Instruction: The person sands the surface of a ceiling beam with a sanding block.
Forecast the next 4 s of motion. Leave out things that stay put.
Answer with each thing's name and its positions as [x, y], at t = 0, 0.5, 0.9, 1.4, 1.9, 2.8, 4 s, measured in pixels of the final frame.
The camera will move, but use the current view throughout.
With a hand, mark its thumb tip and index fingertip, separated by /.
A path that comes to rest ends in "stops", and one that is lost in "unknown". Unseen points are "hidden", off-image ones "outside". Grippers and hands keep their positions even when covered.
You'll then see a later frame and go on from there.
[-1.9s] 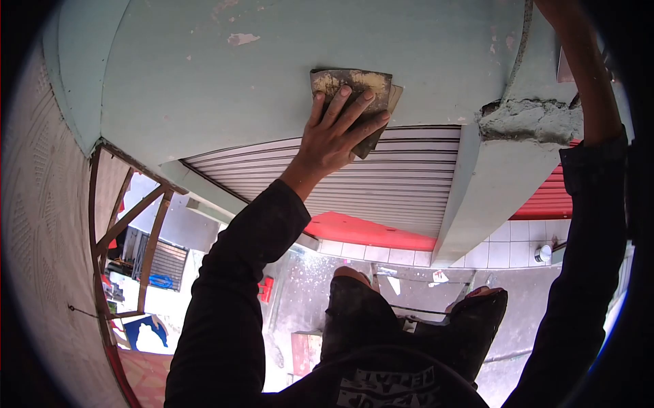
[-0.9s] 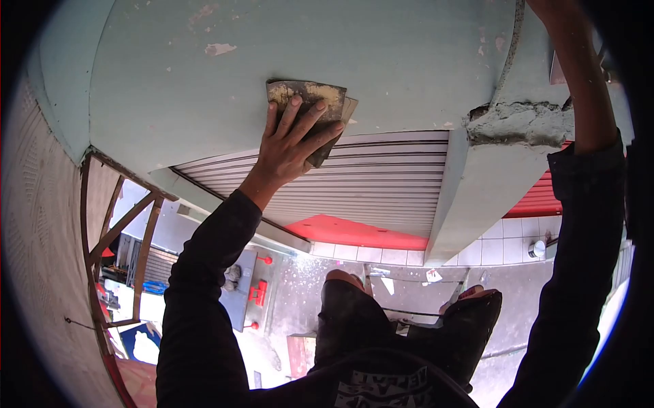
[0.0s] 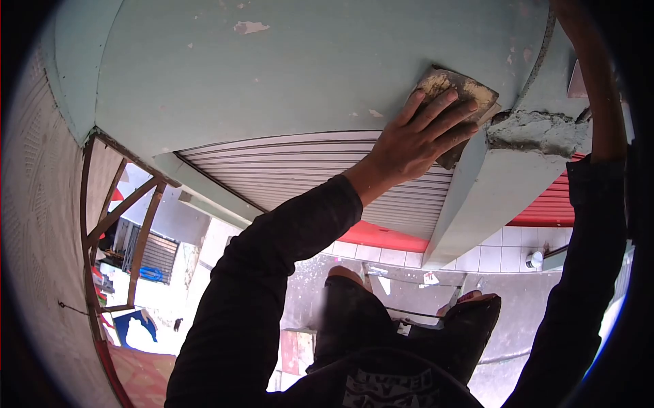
worn folded sandpaper sheet: [456, 110] [274, 117] [481, 85] [189, 11] [473, 59] outside outside
left hand: [440, 141]/[473, 134] [286, 139]/[300, 127] [457, 121]/[502, 112] [236, 15]/outside [453, 91]/[492, 85] outside [495, 57]/[522, 18]

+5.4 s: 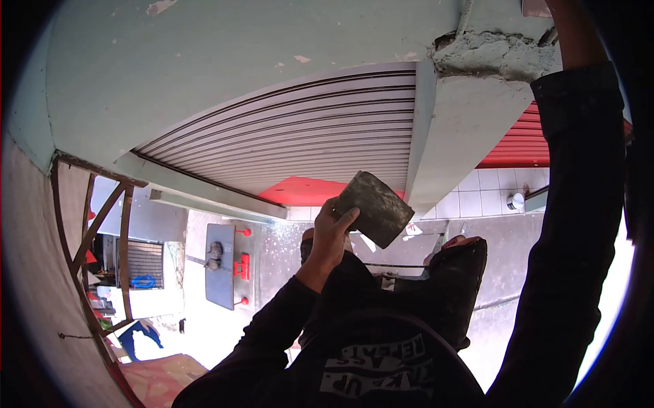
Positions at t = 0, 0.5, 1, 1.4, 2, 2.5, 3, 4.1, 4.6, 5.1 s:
worn folded sandpaper sheet: hidden hidden hidden outside [382, 16] [361, 21] outside outside outside outside

